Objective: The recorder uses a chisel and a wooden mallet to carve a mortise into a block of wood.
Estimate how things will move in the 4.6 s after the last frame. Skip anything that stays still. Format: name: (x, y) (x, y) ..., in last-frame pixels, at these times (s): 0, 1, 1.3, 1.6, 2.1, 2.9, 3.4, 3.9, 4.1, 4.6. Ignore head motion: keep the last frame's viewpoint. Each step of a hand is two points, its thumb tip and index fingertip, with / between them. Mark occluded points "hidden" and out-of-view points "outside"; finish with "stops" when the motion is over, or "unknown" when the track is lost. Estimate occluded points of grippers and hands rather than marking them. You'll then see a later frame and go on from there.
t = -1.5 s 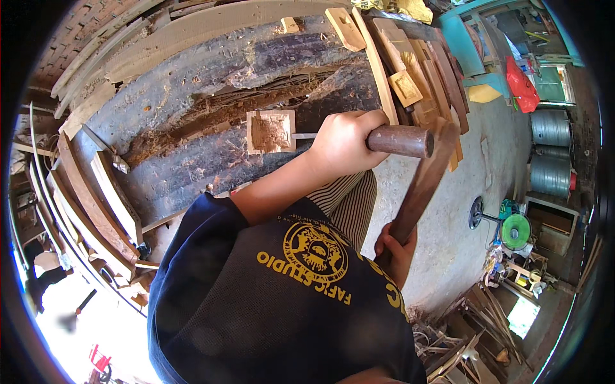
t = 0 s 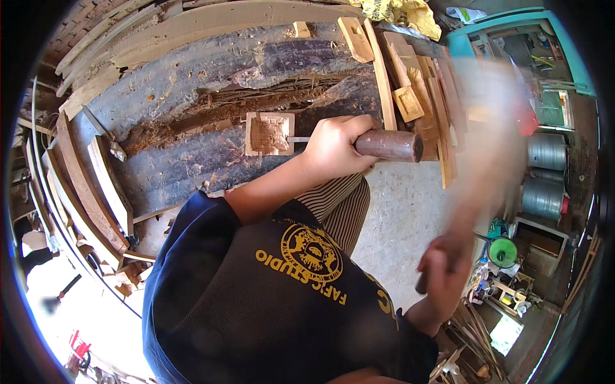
wooden-handled chisel: (369, 143) (362, 139) (353, 134) (362, 142) (373, 152) (344, 155) (347, 180) (375, 228) (370, 227) (363, 224)
long dark wooden mallet: (479, 182) (529, 231) (438, 161) (395, 164) (362, 119) (358, 132) stops
wood block with square mortise: (270, 133) (270, 133) (270, 133) (270, 133) (270, 133) (269, 143) (271, 143) (284, 144) stops
left hand: (374, 154)/(374, 134) (365, 149)/(363, 129) (362, 146)/(358, 127) (370, 154)/(369, 135) (375, 162)/(377, 141) (269, 97)/(276, 101) (238, 93)/(256, 97) (279, 174)/(281, 151) (276, 171)/(279, 147) (278, 169)/(275, 149)
right hand: (438, 254)/(449, 235) (469, 248)/(468, 235) (420, 217)/(425, 208) (388, 182)/(394, 176) (383, 156)/(389, 146) (411, 132)/(402, 152) (412, 182)/(399, 193) (426, 243)/(415, 250) (424, 242)/(411, 250) (420, 236)/(408, 245)

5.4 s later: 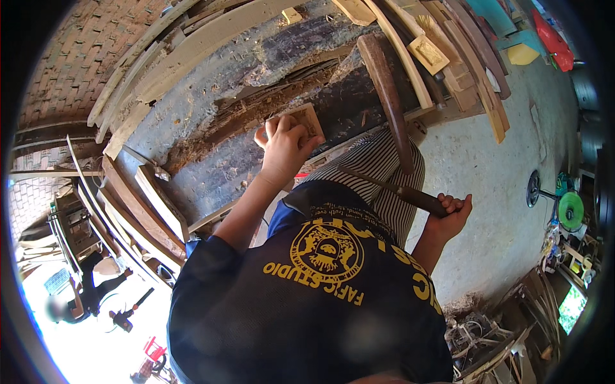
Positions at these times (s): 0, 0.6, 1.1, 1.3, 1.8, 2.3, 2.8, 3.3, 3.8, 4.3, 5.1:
wooden-handled chisel: (407, 194) (404, 198) (401, 197) (401, 197) (398, 198) (397, 198) (394, 197) stops
left hand: (320, 142)/(304, 137) (322, 140)/(305, 131) (328, 142)/(316, 137) (327, 140)/(314, 135) (316, 128)/(309, 131) (299, 118)/(300, 105) (311, 127)/(299, 100) (315, 134)/(303, 118) (319, 142)/(307, 120) (322, 140)/(308, 122) (324, 140)/(312, 123)
right hand: (472, 198)/(459, 210) (469, 201)/(456, 213) (466, 199)/(454, 210) (467, 200)/(454, 210) (464, 197)/(451, 209) (462, 196)/(450, 207) (460, 193)/(448, 204) (459, 193)/(447, 205) (457, 191)/(445, 203) stops

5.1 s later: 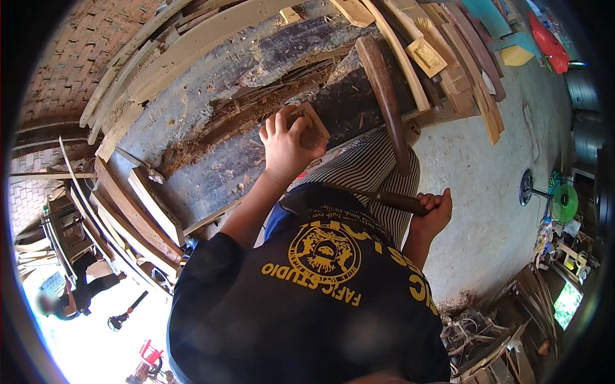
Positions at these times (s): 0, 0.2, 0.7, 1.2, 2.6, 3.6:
wood block with square mortise: (309, 127) (310, 125) (310, 126) (311, 125) (309, 125) (281, 109)
left hand: (321, 142)/(309, 125) (321, 143)/(307, 127) (322, 142)/(309, 123) (322, 142)/(308, 125) (295, 129)/(298, 117) (284, 122)/(292, 137)
right hand: (450, 191)/(439, 203) (450, 191)/(438, 203) (447, 188)/(436, 201) (445, 188)/(434, 200) (440, 186)/(429, 199) (436, 186)/(426, 200)

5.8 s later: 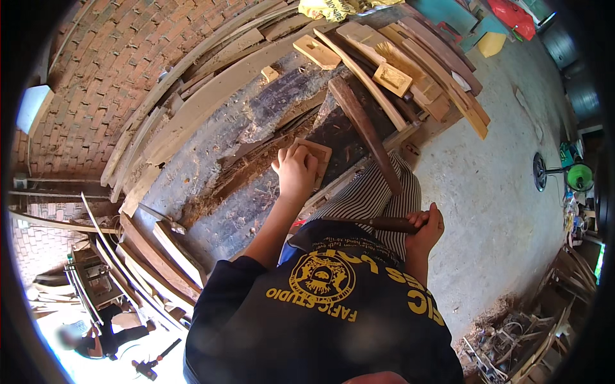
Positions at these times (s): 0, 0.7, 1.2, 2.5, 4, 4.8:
wooden-handled chisel: (381, 223) (401, 218) (400, 206) (391, 198) (398, 219) (410, 206)
wood block with square mortise: (313, 161) (315, 163) (327, 166) stops
left hand: (310, 156)/(307, 154) (307, 162)/(295, 147) (329, 164)/(309, 152) (321, 160)/(308, 151) (312, 190)/(319, 136) (317, 192)/(319, 134)
right hand: (435, 205)/(427, 219) (468, 208)/(456, 224) (476, 209)/(461, 223) (443, 205)/(435, 207) (412, 244)/(415, 221) (430, 227)/(431, 204)

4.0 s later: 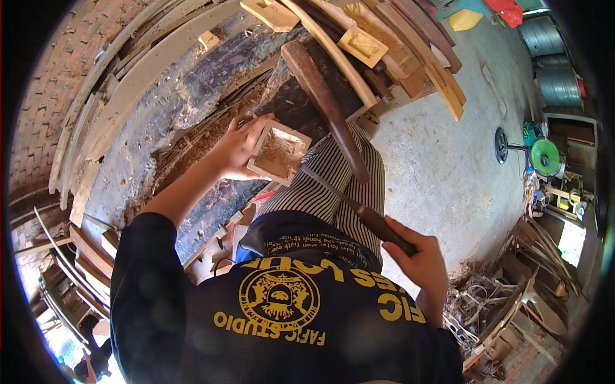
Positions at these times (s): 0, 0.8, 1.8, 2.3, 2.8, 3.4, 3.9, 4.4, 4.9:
wooden-handled chisel: (368, 216) (381, 200) (405, 192) (391, 184) (390, 184) (372, 179) (388, 177) (363, 178) (346, 190)
right hand: (384, 244)/(388, 217) (405, 226)/(406, 199) (425, 218)/(426, 195) (418, 209)/(418, 186) (415, 208)/(415, 184) (397, 204)/(396, 178) (412, 200)/(410, 174) (382, 200)/(380, 178) (368, 209)/(370, 192)

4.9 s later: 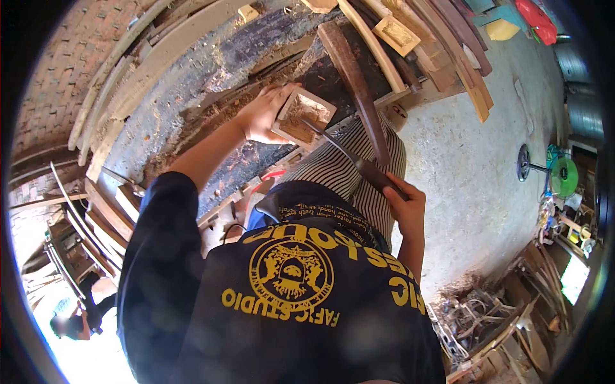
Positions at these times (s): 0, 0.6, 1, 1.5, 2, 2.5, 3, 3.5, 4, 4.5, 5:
wooden-handled chisel: (367, 170) (391, 221) (369, 209) (369, 206) (358, 180) (326, 89) (313, 94) (199, 16) (209, 3) (208, 0) outside
wood block with square mortise: (304, 118) (323, 60) (314, 98) (284, 53) (255, 31) (259, 28) (268, 19) stops
left hand: (289, 140)/(296, 82) (290, 87)/(325, 84) (293, 101)/(325, 118) (265, 75)/(289, 27) (227, 30)/(222, 7) (263, 50)/(229, 21) (310, 95)/(308, 60) (230, 1)/(217, 3) outside outside outside
right hand: (386, 191)/(391, 176) (400, 243)/(398, 228) (377, 234)/(379, 220) (376, 230)/(379, 217) (370, 207)/(374, 193) (338, 119)/(343, 100) (331, 115)/(329, 99) (388, 143)/(405, 126) (372, 145)/(385, 130) stops

